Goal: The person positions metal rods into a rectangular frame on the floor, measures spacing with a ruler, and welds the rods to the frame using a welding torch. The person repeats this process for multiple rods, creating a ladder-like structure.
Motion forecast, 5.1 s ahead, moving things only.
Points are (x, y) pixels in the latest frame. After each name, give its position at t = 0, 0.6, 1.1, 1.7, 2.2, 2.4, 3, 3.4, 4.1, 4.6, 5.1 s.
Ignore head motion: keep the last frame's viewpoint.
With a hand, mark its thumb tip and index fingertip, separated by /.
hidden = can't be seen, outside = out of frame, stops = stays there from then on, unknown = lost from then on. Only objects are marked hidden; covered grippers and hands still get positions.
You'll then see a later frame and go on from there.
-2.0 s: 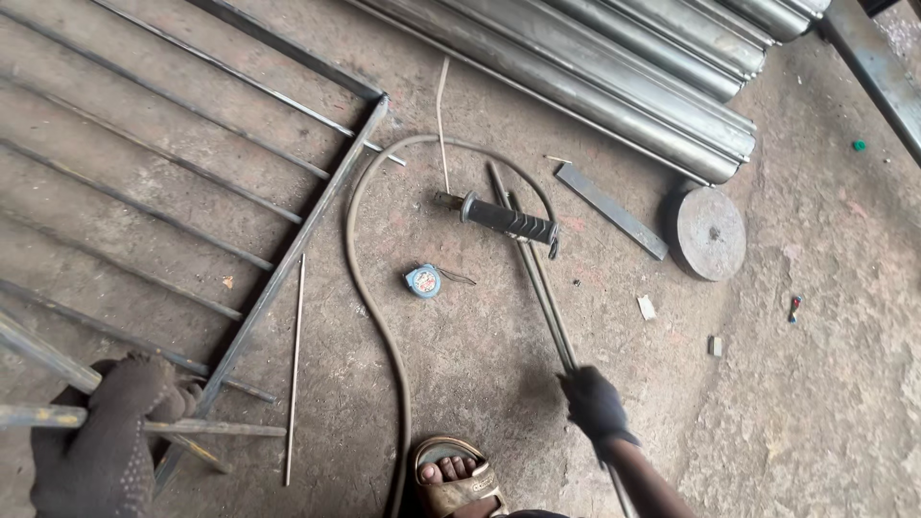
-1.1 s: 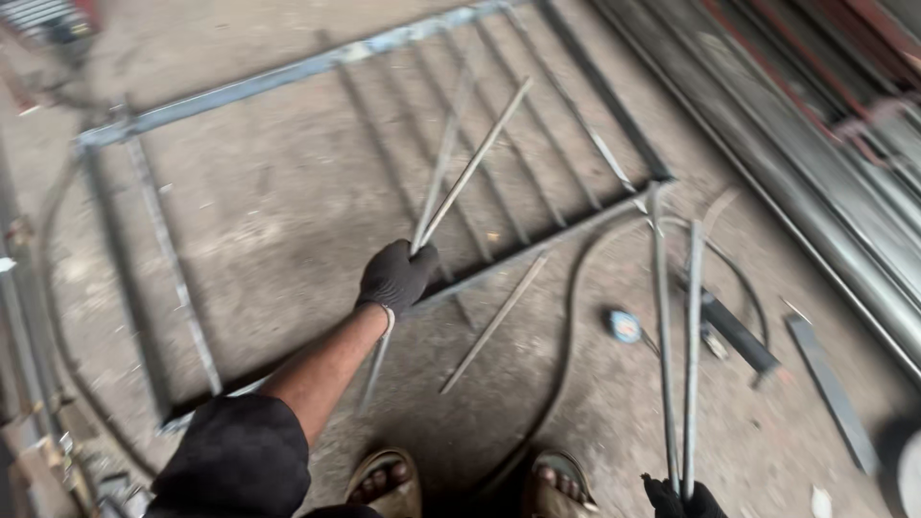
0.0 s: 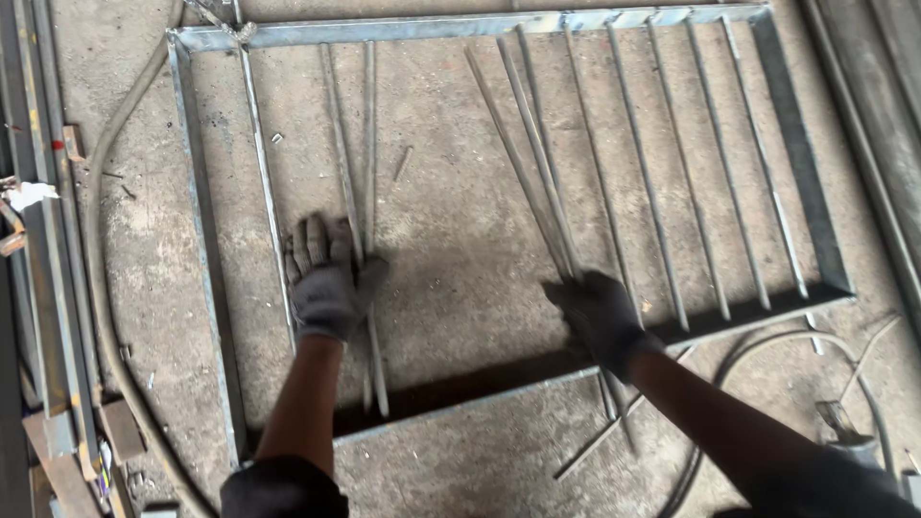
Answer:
welding electrode holder with cable: (849, 436) (849, 436) (849, 436) (849, 436) (849, 436) (849, 436) (849, 436) (859, 414) (761, 174) outside outside
thin steel rod: (368, 230) (371, 218) (371, 217) (356, 221) (305, 210) stops
thin steel rod: (354, 230) (342, 209) (334, 213) (339, 222) (347, 231) stops
thin steel rod: (553, 248) (482, 193) (482, 193) (482, 193) (482, 193) (483, 186) (447, 185) (445, 173) stops
thin steel rod: (567, 248) (513, 218) (513, 218) (513, 218) (486, 207) (490, 184) (478, 165) stops
left hand: (386, 257)/(343, 218) (376, 256)/(327, 211) (369, 263)/(317, 218) (358, 256)/(328, 225) (539, 286)/(517, 302) (535, 251)/(510, 268) (506, 267)/(473, 283) (474, 278)/(439, 294) (397, 204)/(358, 157) (370, 191)/(327, 150) (386, 209)/(356, 174)
right hand: (549, 288)/(560, 302) (422, 183)/(434, 179) outside/(419, 2) (591, 295)/(582, 239) (878, 455)/(884, 390) (875, 474)/(881, 412) (815, 484)/(831, 446) (842, 431)/(866, 411) (812, 253)/(835, 243) outside outside

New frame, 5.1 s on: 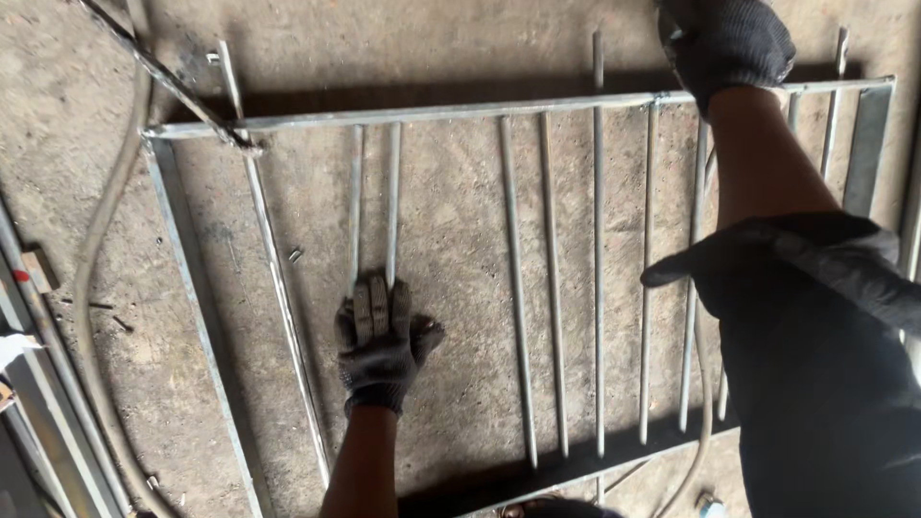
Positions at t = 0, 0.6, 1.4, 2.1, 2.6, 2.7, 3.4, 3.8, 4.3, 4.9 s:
welding electrode holder with cable: (684, 17) hidden hidden (759, 66) stops
small round tape measure: (709, 507) (709, 507) (815, 468) (514, 336) (578, 336) (580, 332) (575, 347) (546, 345) (538, 320) (598, 312)
thin steel rod: (354, 302) (351, 296) (347, 287) (381, 344) (349, 358) (343, 366) (391, 373) (413, 369) (421, 400) (421, 400)
thin steel rod: (390, 302) (390, 302) (387, 303) (391, 346) (359, 351) (353, 357) (397, 351) (418, 338) stops
left hand: (442, 339)/(412, 291) (414, 335)/(389, 292) (390, 336)/(356, 313) (397, 379)/(376, 364) (365, 395)/(336, 404) (370, 417)/(327, 432) (414, 425)/(389, 408) (447, 405)/(412, 399) (555, 393)/(543, 364) (409, 336)/(415, 369)
right hand: (676, 30)/(703, 26) (824, 351)/(868, 331) (848, 504)/(855, 482) (521, 501)/(554, 431) (588, 477)/(618, 430) (589, 468)/(617, 422) (590, 486)/(618, 445) (558, 496)/(590, 448) (558, 482)/(565, 373) (597, 373)/(602, 366)

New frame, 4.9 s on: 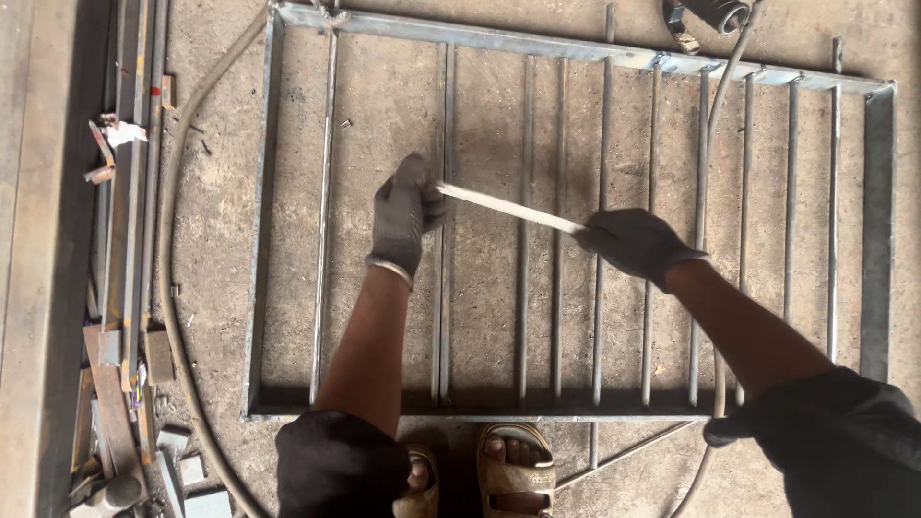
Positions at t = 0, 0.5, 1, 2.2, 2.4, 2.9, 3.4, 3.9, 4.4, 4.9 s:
small round tape measure: (596, 235) (604, 248) (621, 263) (614, 262) (608, 261) (620, 260) (616, 261) (589, 180) (545, 61) (484, 111)
thin steel rod: (437, 230) (442, 230) (398, 236) (381, 224) (386, 235) (386, 235) (380, 224) (382, 193) stops
left hand: (431, 169)/(432, 199) (453, 232)/(446, 243) (417, 238)/(388, 208) (421, 222)/(388, 198) (475, 206)/(486, 213) (421, 169)/(422, 198) (403, 176)/(375, 175) (399, 149)/(372, 173) (408, 156)/(384, 154) (395, 143)/(371, 147)
right hand: (576, 236)/(585, 246) (590, 249)/(605, 259) (611, 266)/(624, 273) (602, 264)/(616, 274) (594, 260)/(608, 274) (603, 259)/(617, 266) (606, 269)/(616, 272) (580, 184)/(584, 189) (530, 61)/(540, 68) (508, 83)/(496, 87)

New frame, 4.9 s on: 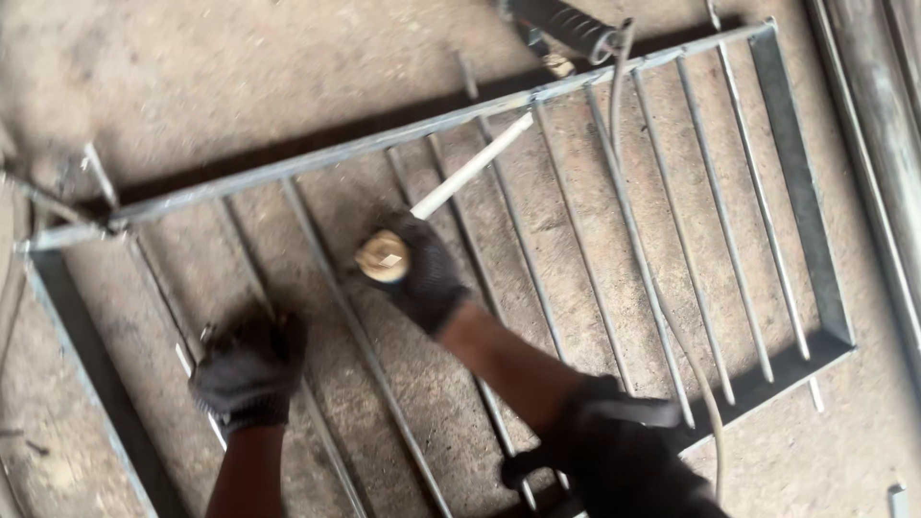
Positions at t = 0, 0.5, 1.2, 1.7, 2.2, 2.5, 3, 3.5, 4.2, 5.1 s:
small round tape measure: (383, 258) (349, 184) (338, 180) (337, 180) (329, 186) (340, 211) (402, 177) (406, 164) (402, 165) (563, 323)
left hand: (294, 316)/(267, 326) (291, 306)/(278, 329) (286, 310)/(266, 342) (283, 314)/(256, 344) (290, 319)/(264, 341) (293, 318)/(267, 338) (289, 317)/(265, 339) (282, 319)/(258, 341) (289, 317)/(257, 333) (477, 271)/(413, 233)
right hand: (396, 217)/(384, 220) (374, 148)/(356, 149) (368, 146)/(352, 149) (363, 144)/(345, 148) (359, 152)/(341, 153) (361, 177)/(342, 177) (430, 145)/(411, 140) (437, 134)/(415, 135) (434, 134)/(417, 134) (543, 319)/(539, 297)

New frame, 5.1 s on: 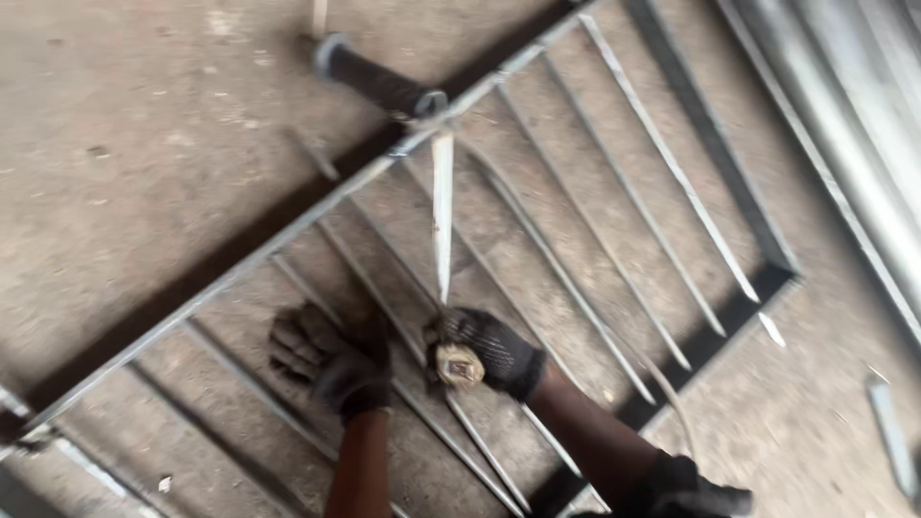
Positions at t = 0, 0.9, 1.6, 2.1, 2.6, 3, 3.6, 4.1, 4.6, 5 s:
welding electrode holder with cable: (374, 81) (374, 81) (374, 81) (329, 120) (298, 125) (269, 175) (275, 190) stops
small round tape measure: (458, 366) (867, 411) (735, 252) (589, 215) (459, 182) (364, 157) (495, 170) (579, 179) (474, 50) (464, 59)
thin steel rod: (396, 386) (375, 383) (370, 393) (385, 368) stops
thin steel rod: (424, 363) (424, 363) (396, 364) (404, 323) (406, 316) (431, 328) (431, 328) hidden hidden hidden
left hand: (376, 313)/(292, 304) (360, 308)/(270, 314) (373, 252)/(303, 258) (389, 251)/(331, 258) (393, 247)/(340, 258) (410, 253)/(371, 264) (406, 251)/(353, 258) (404, 254)/(350, 256) (408, 257)/(372, 272) (409, 258)/(360, 271)
right hand: (434, 370)/(425, 345) (805, 411)/(825, 400) (746, 265)/(719, 256) (348, 170)/(382, 140) (297, 190)/(330, 154) (309, 178)/(326, 164) (414, 72)/(437, 49) (556, 191)/(553, 174) (476, 53)/(458, 58) (478, 64)/(449, 63)

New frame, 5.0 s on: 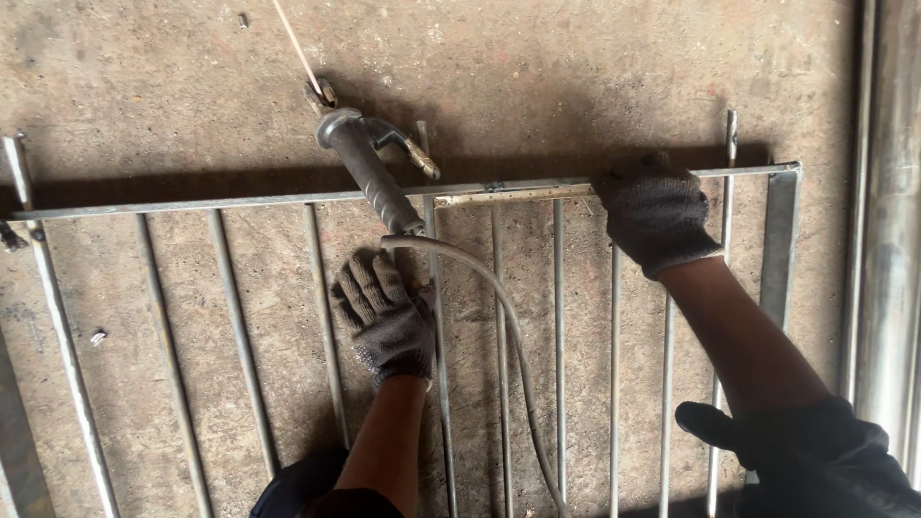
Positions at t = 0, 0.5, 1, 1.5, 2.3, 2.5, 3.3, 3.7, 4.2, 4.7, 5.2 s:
small round tape measure: (613, 187) (614, 193) (617, 191) (677, 188) (674, 196) (674, 194) (740, 197) (740, 204) (797, 200) (804, 211) (806, 206)
left hand: (428, 285)/(380, 262) (424, 286)/(379, 263) (422, 288)/(380, 266) (419, 289)/(381, 269) (391, 289)/(389, 284) (401, 296)/(388, 291) (404, 289)/(372, 270) (391, 299)/(366, 306) (383, 309)/(352, 321) (391, 296)/(357, 311) (392, 293)/(351, 292)
right hand: (620, 201)/(598, 178) (620, 206)/(604, 191) (619, 205)/(607, 191) (675, 198)/(665, 196) (677, 205)/(666, 196) (676, 200)/(666, 194) (738, 212)/(724, 198) (741, 211)/(731, 197) (789, 210)/(772, 197) (809, 227)/(791, 212) (810, 222)/(791, 206)

